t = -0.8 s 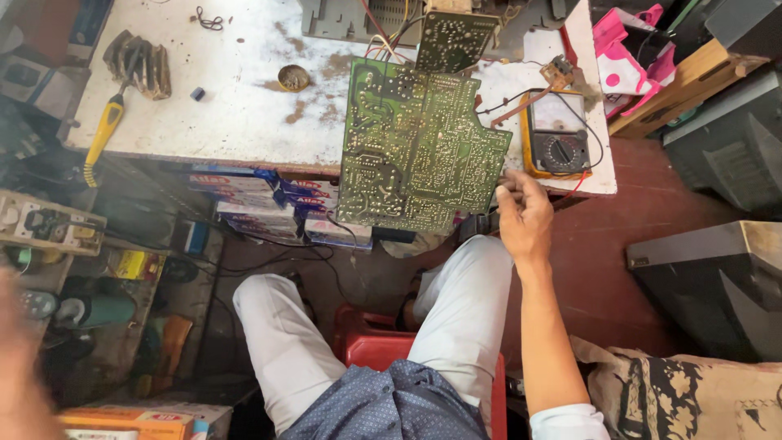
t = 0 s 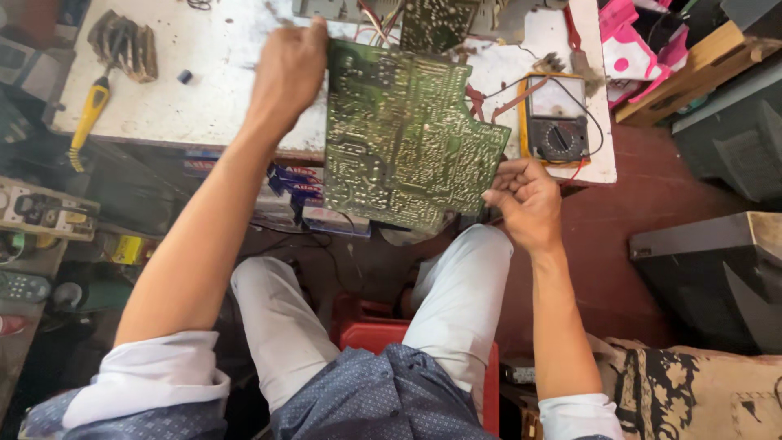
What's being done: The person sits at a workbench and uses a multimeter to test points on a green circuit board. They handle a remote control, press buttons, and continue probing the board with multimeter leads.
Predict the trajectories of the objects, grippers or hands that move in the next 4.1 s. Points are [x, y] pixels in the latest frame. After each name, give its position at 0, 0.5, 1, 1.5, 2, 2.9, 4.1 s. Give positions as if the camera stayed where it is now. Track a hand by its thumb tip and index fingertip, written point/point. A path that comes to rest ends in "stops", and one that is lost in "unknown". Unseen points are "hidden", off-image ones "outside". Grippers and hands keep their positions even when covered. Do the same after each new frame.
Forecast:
large green circuit board: [409, 137] [346, 185] [329, 172] [342, 166] [365, 151] [377, 156] [377, 156]
red wire with yellowish connector: hidden [427, 110] [418, 129] [389, 111] [377, 168] hidden [298, 237]
left hand: [318, 17]/[317, 65] [238, 91]/[245, 108] [169, 64]/[183, 79] [187, 50]/[194, 72] [256, 105]/[264, 94] [279, 144]/[279, 131] [281, 237]/[316, 235]
right hand: [484, 194]/[496, 171] [440, 265]/[444, 251] [426, 275]/[433, 273] [430, 263]/[420, 245] [422, 239]/[412, 225] [491, 193]/[481, 186] [390, 310]/[394, 283]

